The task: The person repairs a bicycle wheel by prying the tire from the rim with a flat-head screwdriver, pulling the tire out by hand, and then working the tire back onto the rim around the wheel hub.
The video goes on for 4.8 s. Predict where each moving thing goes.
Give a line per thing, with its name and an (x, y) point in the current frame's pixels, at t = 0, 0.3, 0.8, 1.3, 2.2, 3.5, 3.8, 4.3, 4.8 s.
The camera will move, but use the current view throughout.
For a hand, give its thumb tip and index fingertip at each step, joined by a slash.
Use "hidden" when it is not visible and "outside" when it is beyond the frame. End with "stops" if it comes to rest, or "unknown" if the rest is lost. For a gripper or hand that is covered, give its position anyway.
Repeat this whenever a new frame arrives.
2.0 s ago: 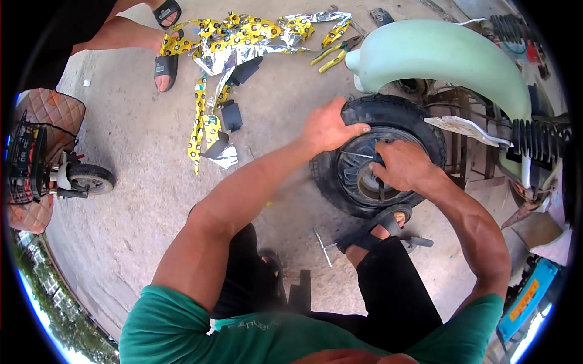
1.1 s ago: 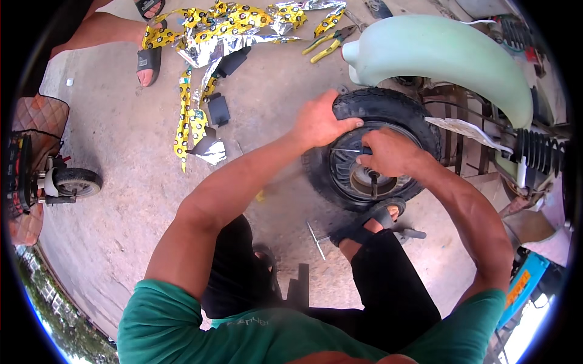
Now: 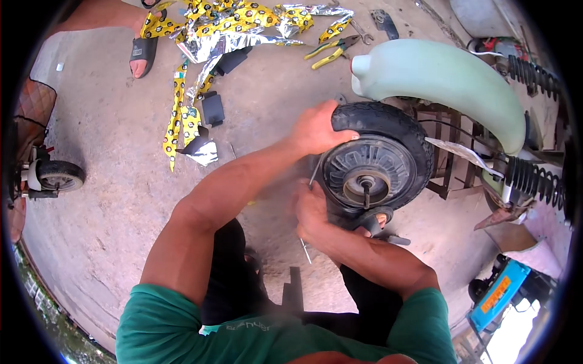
blue-handled flat-head screwdriver: (311, 186) (286, 173) (289, 164) (336, 204) (363, 164) (319, 191) (311, 188) (288, 171) (291, 170)
left hand: (356, 137)/(338, 112) (354, 134)/(338, 111) (357, 135)/(342, 108) (356, 136)/(339, 109) (353, 133)/(339, 106) (348, 139)/(340, 112) (347, 139)/(341, 111) (349, 137)/(342, 110) (373, 142)/(362, 105)
right hand: (296, 179)/(295, 183) (274, 162)/(271, 165) (272, 152)/(272, 154) (324, 214)/(327, 203) (363, 172)/(374, 162) (308, 193)/(308, 197) (298, 190)/(298, 196) (272, 164)/(269, 168) (276, 165)/(273, 168)

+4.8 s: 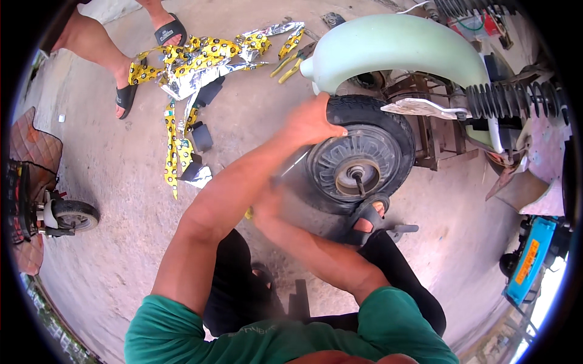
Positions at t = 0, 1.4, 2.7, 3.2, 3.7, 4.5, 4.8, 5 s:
blue-handled flat-head screwdriver: (278, 178) (278, 182) (346, 160) (338, 163) (322, 197) (286, 195) stops
left hand: (344, 133)/(327, 103) (352, 139)/(358, 96) (319, 147)/(305, 129) (318, 150)/(306, 129) (314, 148)/(304, 130) (322, 149)/(313, 130) (323, 148)/(306, 132) (321, 143)/(304, 130)
right hand: (263, 177)/(261, 179) (269, 177)/(266, 183) (352, 166)/(355, 153) (337, 172)/(346, 159) (309, 189)/(310, 191) (267, 192)/(265, 198) (270, 188)/(269, 194) (268, 186)/(266, 191)

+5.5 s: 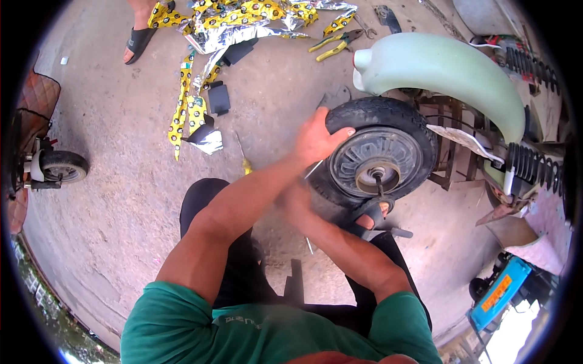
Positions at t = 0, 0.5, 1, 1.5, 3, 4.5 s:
blue-handled flat-head screwdriver: (302, 180) (346, 197) (365, 164) (362, 159) (362, 155) (354, 182)
right hand: (286, 173)/(283, 176) (338, 210)/(349, 207) (371, 171)/(381, 166) (366, 167)/(376, 156) (368, 163)/(377, 153) (352, 184)/(361, 172)

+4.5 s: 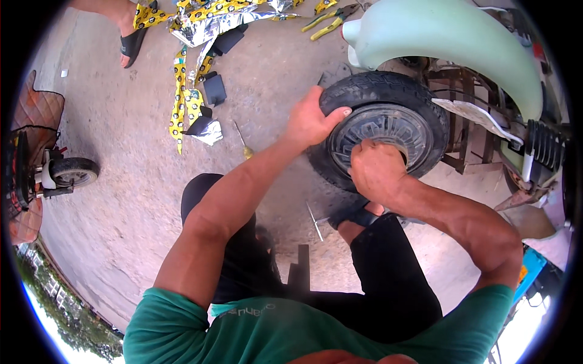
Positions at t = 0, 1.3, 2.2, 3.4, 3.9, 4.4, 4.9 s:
blue-handled flat-head screwdriver: (355, 166) (301, 174) (309, 175) (385, 185) (384, 185) (380, 181) (371, 180)
left hand: (347, 113)/(324, 95) (343, 115)/(331, 97) (332, 126)/(314, 110) stops
right hand: (353, 168)/(363, 154) (291, 168)/(287, 178) (297, 172)/(297, 177) (386, 190)/(397, 190) (383, 188)/(394, 189) (377, 184)/(390, 183) (368, 188)/(379, 182)

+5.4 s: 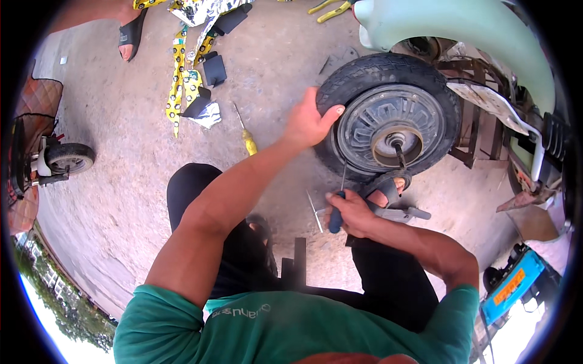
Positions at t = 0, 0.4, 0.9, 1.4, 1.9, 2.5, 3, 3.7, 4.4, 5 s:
blue-handled flat-head screwdriver: (341, 196) (334, 185) (317, 204) (528, 313) (496, 294) (306, 201) (312, 185) (318, 194) (352, 203) (363, 225)
yellow and silver foil wrapping: (202, 9) (202, 9) (202, 9) (202, 9) (202, 9) (202, 9) (202, 9) (202, 9) (202, 9) outside
left hand: (340, 108)/(319, 92) (343, 107)/(322, 89) (341, 106)/(324, 86) (339, 97)/(319, 78) (333, 96)/(315, 81) (288, 120)/(275, 106) (278, 144)/(267, 125) (225, 106)/(218, 82) (307, 5)/outside outside
right hand: (326, 195)/(328, 201) (322, 192)/(327, 194) (305, 215)/(318, 208) (530, 307)/(532, 304) (489, 294)/(493, 292) (317, 217)/(325, 210) (322, 202)/(323, 186) (325, 203)/(323, 192) (361, 210)/(363, 201) (403, 216)/(403, 218)

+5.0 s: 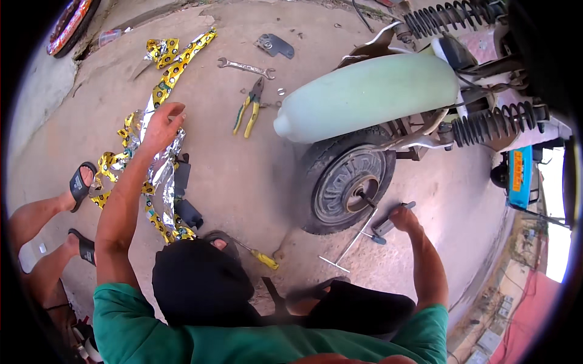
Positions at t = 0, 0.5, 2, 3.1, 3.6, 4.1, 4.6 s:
scooter wheel with black tire and metal hub: (347, 182) (343, 181) (416, 278) (417, 275) (382, 232) (400, 243) (413, 272)
left hand: (181, 114)/(179, 104) (274, 179)/(256, 160) (334, 157)/(316, 156) (288, 168)/(275, 159) (285, 140)/(300, 122) (297, 152)/(297, 129) (314, 167)/(307, 144)
right hand: (392, 217)/(393, 217) (383, 160)/(370, 158) (411, 227)/(413, 223) (396, 236)/(408, 226) (390, 223)/(392, 202) (397, 222)/(397, 203) (419, 227)/(415, 214)

